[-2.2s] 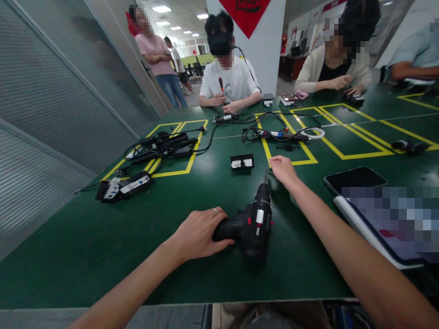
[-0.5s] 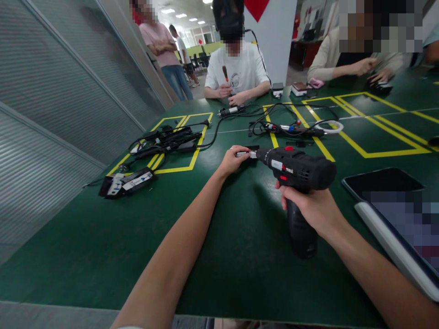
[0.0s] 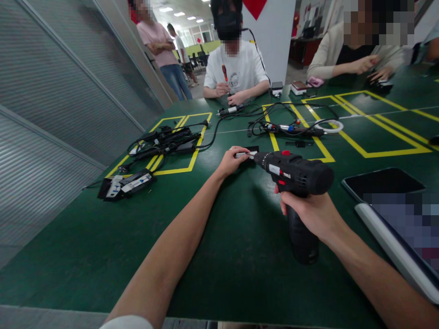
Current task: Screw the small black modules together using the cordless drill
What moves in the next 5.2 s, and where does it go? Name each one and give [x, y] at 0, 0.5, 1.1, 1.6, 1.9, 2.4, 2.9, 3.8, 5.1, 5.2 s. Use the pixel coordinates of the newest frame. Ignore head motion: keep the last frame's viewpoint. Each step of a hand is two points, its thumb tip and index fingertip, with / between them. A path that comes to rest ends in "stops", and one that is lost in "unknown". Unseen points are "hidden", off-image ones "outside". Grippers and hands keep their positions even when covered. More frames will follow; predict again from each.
black cordless drill: [298, 186] [296, 187] [295, 188] [289, 188] [288, 178] [291, 178] [288, 184] [293, 182] stops
right hand: [280, 197]/[279, 195] [278, 198]/[278, 198] [276, 198]/[275, 196] [272, 198]/[275, 201] [272, 190]/[273, 187] [276, 193]/[280, 199] [273, 196]/[271, 191] [273, 194]/[274, 197] [274, 195]/[276, 199] [274, 195]/[276, 199]

